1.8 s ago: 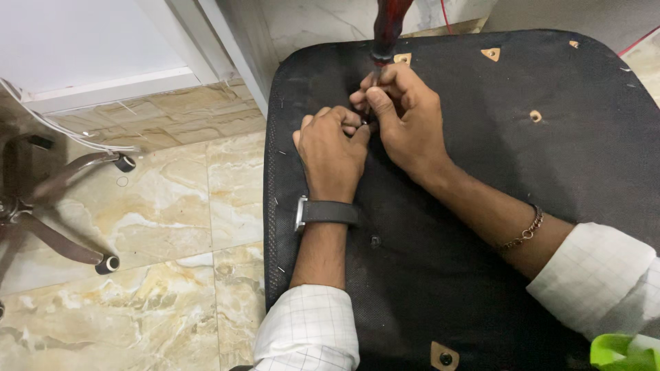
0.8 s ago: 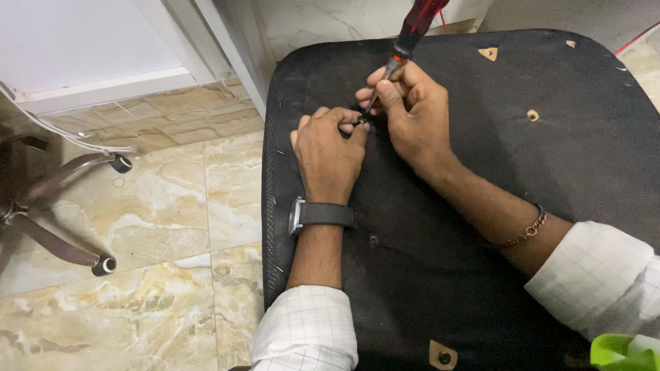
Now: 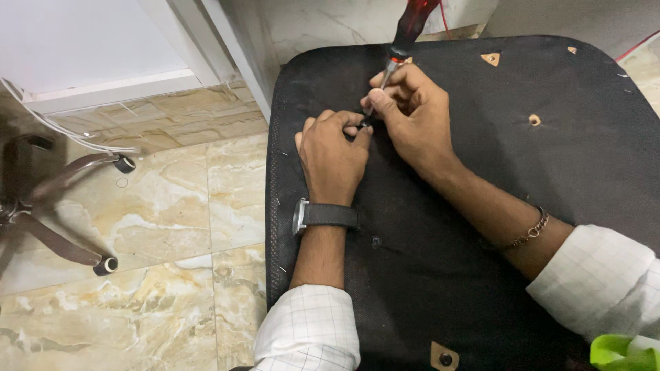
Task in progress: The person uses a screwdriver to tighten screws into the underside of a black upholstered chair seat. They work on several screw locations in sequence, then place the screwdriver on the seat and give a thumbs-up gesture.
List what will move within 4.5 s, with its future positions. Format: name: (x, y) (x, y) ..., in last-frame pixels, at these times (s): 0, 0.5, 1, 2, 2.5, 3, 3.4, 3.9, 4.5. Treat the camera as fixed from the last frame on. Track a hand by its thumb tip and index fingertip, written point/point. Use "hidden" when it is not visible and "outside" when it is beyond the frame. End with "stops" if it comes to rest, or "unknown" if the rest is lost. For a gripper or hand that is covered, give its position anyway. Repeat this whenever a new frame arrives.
right hand: (376, 93)/(377, 87) (377, 92)/(379, 88) (377, 90)/(378, 91) (381, 85)/(386, 90) stops

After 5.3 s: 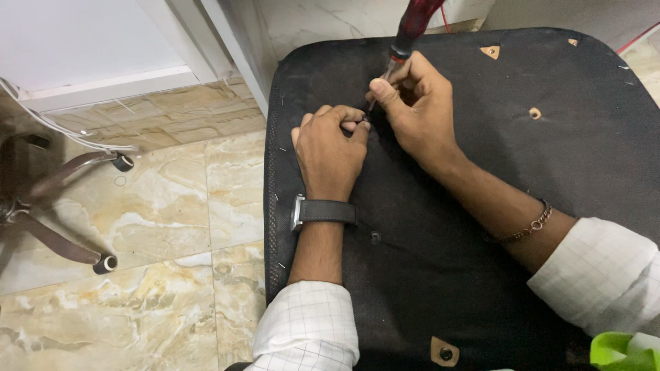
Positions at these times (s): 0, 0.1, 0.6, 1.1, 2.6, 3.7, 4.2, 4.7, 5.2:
right hand: (375, 83)/(386, 87) (378, 80)/(381, 81) (376, 80)/(379, 80) (378, 79)/(388, 82) (375, 83)/(384, 83) (374, 85)/(377, 84) (379, 82)/(375, 79) (383, 77)/(375, 74) (379, 78)/(375, 79)

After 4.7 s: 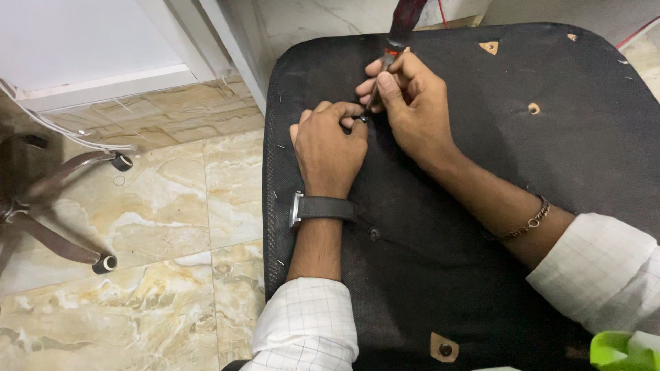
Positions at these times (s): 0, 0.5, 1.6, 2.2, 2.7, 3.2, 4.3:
red and black screwdriver: (392, 50) (392, 51) (395, 61) (383, 68) (386, 69) (382, 64) (382, 65)
right hand: (382, 74)/(374, 70) (378, 75)/(373, 75) (373, 81)/(383, 81) (364, 89)/(376, 83) (369, 86)/(374, 86) (377, 83)/(367, 81) (366, 87)/(368, 87)

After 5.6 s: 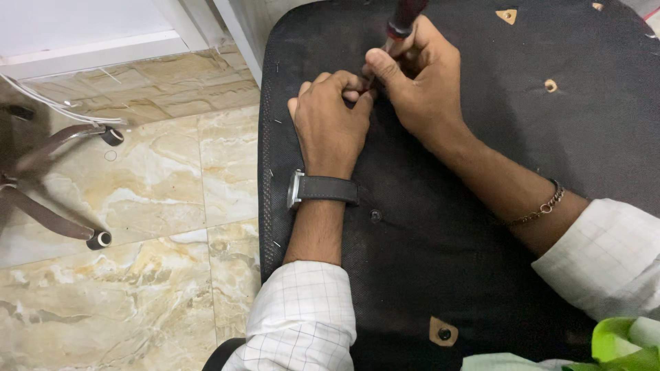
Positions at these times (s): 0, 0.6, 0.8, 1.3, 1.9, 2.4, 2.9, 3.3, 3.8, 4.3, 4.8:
right hand: (373, 52)/(382, 54) (370, 59)/(380, 56) (379, 52)/(366, 46) (369, 64)/(377, 60) (370, 56)/(385, 59) (374, 51)/(384, 58) (396, 48)/(371, 47) (369, 63)/(380, 61) (370, 59)/(384, 59) stops

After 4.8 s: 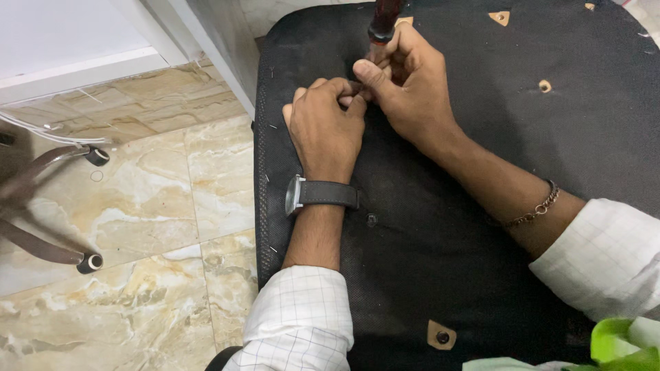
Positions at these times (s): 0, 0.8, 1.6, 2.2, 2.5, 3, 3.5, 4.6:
red and black screwdriver: (379, 36) (381, 33) (388, 23) (381, 30) (382, 25) (387, 23) (398, 29) (384, 29)
right hand: (361, 62)/(373, 62) (366, 59)/(370, 59) (379, 52)/(369, 51) (367, 54)/(370, 57) (375, 51)/(363, 52) (375, 51)/(368, 46) (376, 50)/(372, 54) (373, 57)/(369, 63)

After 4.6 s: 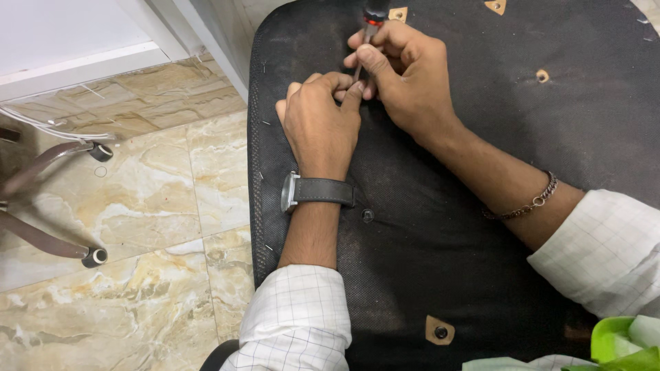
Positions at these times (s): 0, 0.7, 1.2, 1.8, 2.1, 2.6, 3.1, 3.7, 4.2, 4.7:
red and black screwdriver: (373, 20) (380, 26) (379, 27) (386, 24) (377, 29) (384, 24) (389, 7) (443, 107) (453, 68) (453, 68)
left hand: (361, 84)/(354, 90) (360, 87)/(354, 87) (358, 88)/(353, 90) (363, 84)/(357, 88) (360, 87)/(354, 90) (361, 87)/(355, 89) (378, 89)/(371, 91) (411, 160)/(395, 165) (358, 67)/(374, 143) (381, 133)/(369, 130)
right hand: (364, 49)/(360, 55) (355, 48)/(374, 54) (357, 49)/(371, 51) (362, 45)/(366, 42) (357, 50)/(370, 54) (357, 49)/(372, 49) (373, 26)/(377, 44) (447, 135)/(487, 147) outside/(527, 84) (527, 29)/(511, 66)

